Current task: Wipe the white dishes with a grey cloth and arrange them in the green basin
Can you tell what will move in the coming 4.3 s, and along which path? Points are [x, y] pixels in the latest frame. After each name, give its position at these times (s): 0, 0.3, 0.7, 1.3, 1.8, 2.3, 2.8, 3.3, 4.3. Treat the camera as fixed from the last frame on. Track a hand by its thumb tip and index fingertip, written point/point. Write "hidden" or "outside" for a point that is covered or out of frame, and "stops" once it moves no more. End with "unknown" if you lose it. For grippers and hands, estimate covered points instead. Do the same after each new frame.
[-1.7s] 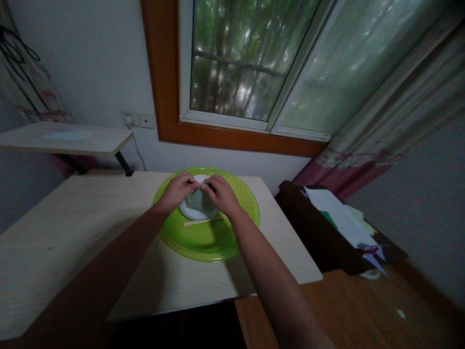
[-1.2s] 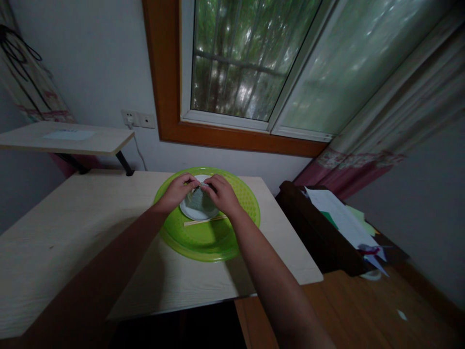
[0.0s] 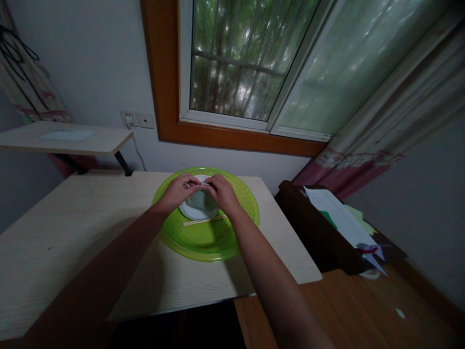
grey cloth: [202, 199] [201, 199] [200, 200] [201, 203] [202, 203] [200, 204] [207, 193] [213, 187] [212, 193]
pair of wooden chopsticks: hidden hidden [202, 186] [191, 185] [197, 187] [182, 181] [177, 177] [198, 190] [202, 180]
left hand: [201, 186]/[200, 185] [199, 184]/[198, 182] [199, 182]/[197, 180] [169, 164]/[167, 168] [180, 168]/[175, 170] [161, 167]/[152, 166] [150, 169]/[145, 166] [179, 172]/[176, 170] [186, 168]/[181, 173]
right hand: [203, 185]/[203, 186] [202, 185]/[202, 185] [202, 187]/[201, 187] [201, 191]/[201, 192] [203, 191]/[201, 190] [201, 191]/[198, 190] [218, 181]/[217, 179] [218, 177]/[219, 176] [211, 184]/[211, 182]

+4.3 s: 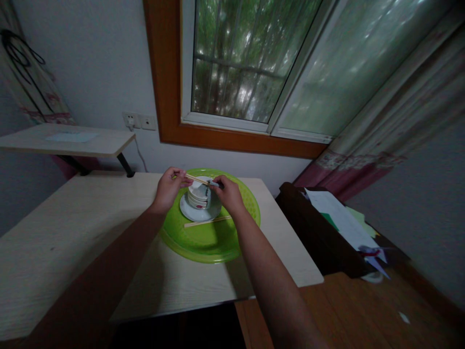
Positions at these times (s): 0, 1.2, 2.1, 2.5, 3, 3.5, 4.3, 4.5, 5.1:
grey cloth: [213, 195] [205, 196] [203, 200] [199, 203] [199, 204] stops
pair of wooden chopsticks: [203, 181] hidden hidden [190, 185] [196, 189] [207, 208] [191, 189] [200, 194] [194, 186]
left hand: [187, 170]/[182, 174] [198, 180]/[195, 182] [200, 184]/[194, 186] [168, 165]/[167, 171] [181, 168]/[178, 173] [202, 184]/[196, 189] [175, 167]/[170, 170] [187, 174]/[181, 172] [182, 173]/[169, 165]
right hand: [212, 186]/[212, 184] [207, 187]/[204, 185] [201, 189]/[200, 188] [201, 194]/[202, 194] [201, 193]/[200, 192] [201, 191]/[200, 192] [201, 199]/[200, 197] [202, 197]/[200, 194] [201, 194]/[201, 193]

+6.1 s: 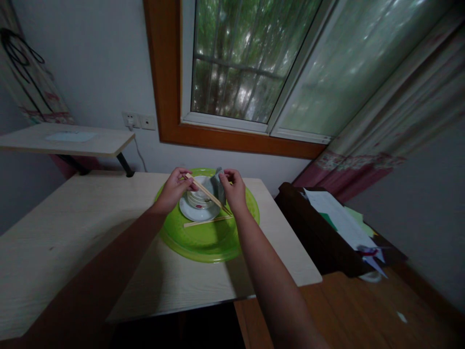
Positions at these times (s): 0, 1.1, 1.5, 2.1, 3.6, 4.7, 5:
grey cloth: [218, 187] [207, 194] [206, 193] [208, 194] [208, 194] [213, 194] [213, 191]
pair of wooden chopsticks: [208, 194] hidden hidden [199, 184] [199, 184] [191, 180] [199, 184]
left hand: [194, 179]/[190, 174] [199, 181]/[197, 180] [199, 183]/[196, 181] [184, 173]/[178, 166] [182, 170]/[182, 174] [171, 168]/[172, 171] [180, 169]/[181, 173]
right hand: [221, 174]/[223, 172] [204, 188]/[203, 187] [202, 188]/[202, 188] [204, 187]/[205, 188] [205, 188]/[205, 189] [209, 186]/[208, 187] [208, 184]/[206, 186]

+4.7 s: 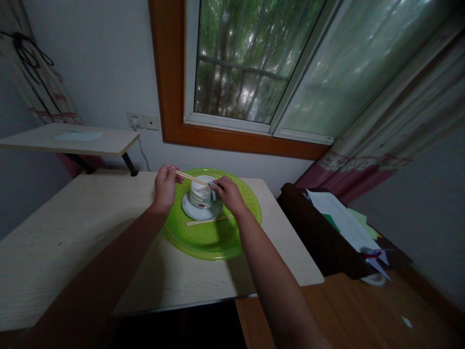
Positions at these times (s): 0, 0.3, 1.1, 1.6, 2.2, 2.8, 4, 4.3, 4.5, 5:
grey cloth: [216, 194] [216, 190] [220, 185] [230, 202] [220, 183] [206, 191] [204, 195] [210, 190] [221, 187] [210, 184]
pair of wooden chopsticks: [195, 179] [203, 184] [210, 190] [204, 197] [209, 190] [206, 186] [201, 183] [185, 177] [187, 178] [208, 193]
left hand: [175, 167]/[176, 170] [184, 169]/[185, 173] [195, 174]/[196, 178] [186, 170]/[185, 172] [195, 173]/[192, 175] [193, 171]/[189, 174] [186, 171]/[184, 172] [158, 168]/[158, 170] [157, 168]/[156, 171] [193, 174]/[190, 175]
right hand: [212, 185]/[210, 186] [211, 183]/[209, 185] [228, 172]/[229, 170] [241, 172]/[247, 172] [220, 176]/[227, 170] [222, 176]/[216, 179] [206, 187]/[205, 185] [214, 180]/[214, 180] [227, 176]/[226, 176] [217, 177]/[219, 176]

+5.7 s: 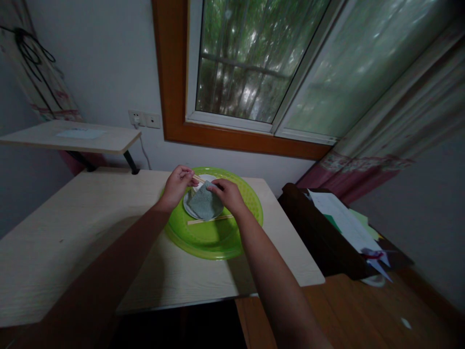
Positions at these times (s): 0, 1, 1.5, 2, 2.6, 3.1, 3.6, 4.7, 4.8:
grey cloth: [203, 202] [202, 200] [202, 201] [198, 195] [198, 193] [195, 195] [192, 192] stops
pair of wooden chopsticks: [204, 184] hidden hidden hidden [212, 183] [210, 179] stops
left hand: [195, 171]/[192, 173] [202, 180]/[201, 182] [204, 183]/[202, 184] [195, 175]/[193, 174] [201, 179]/[203, 174] [198, 180]/[198, 179] [196, 178]/[195, 177] [193, 174]/[190, 173] [192, 174]/[191, 172]
right hand: [208, 187]/[209, 186] [209, 185]/[209, 186] [207, 186]/[207, 187] [207, 186]/[210, 183] [212, 185]/[212, 185] [217, 182]/[216, 182] [213, 185]/[215, 184] stops

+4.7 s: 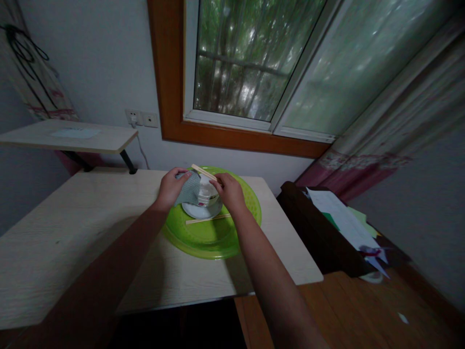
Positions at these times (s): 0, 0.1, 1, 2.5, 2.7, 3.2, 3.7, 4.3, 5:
grey cloth: [189, 190] [190, 191] [196, 189] [197, 191] [196, 190] [199, 188] [192, 185] [196, 187] [184, 181]
left hand: [190, 173]/[188, 173] [190, 173]/[188, 172] [187, 176]/[189, 167] [192, 178]/[190, 172] [194, 177]/[192, 171] [196, 176]/[194, 170] [191, 171]/[188, 168] [197, 177]/[195, 168] [184, 167]/[181, 165]
right hand: [212, 181]/[212, 179] [210, 182]/[209, 181] [212, 182]/[209, 186] [213, 181]/[211, 189] [211, 183]/[209, 190] [208, 184]/[208, 191] [210, 183]/[211, 191] stops

